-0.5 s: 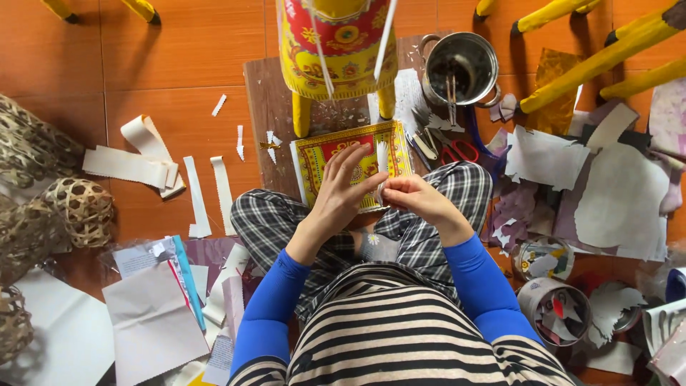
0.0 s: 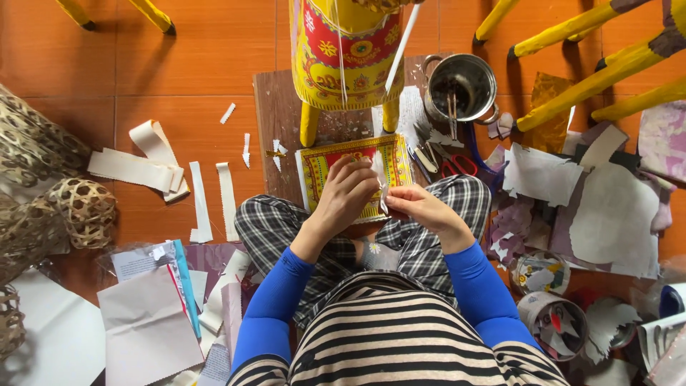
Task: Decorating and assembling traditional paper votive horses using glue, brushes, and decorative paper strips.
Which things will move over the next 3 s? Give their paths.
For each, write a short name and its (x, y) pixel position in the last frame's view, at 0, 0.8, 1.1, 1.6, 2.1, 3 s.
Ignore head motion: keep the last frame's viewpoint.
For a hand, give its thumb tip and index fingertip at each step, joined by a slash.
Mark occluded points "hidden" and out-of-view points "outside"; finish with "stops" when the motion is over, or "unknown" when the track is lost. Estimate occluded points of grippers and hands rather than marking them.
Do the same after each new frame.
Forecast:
white cut paper piece: (381, 184) (391, 174) (383, 152) (377, 142) (376, 132) (376, 120)
left hand: (375, 190)/(376, 183) (375, 177)/(372, 169) (373, 170)/(367, 150) (367, 132)/(369, 125) (366, 114)/(367, 101) (372, 133)/(369, 110)
right hand: (387, 198)/(392, 211) (394, 192)/(394, 137) (388, 167)/(387, 127) (410, 141)/(404, 114) (419, 119)/(418, 98) (509, 16)/(491, 7)

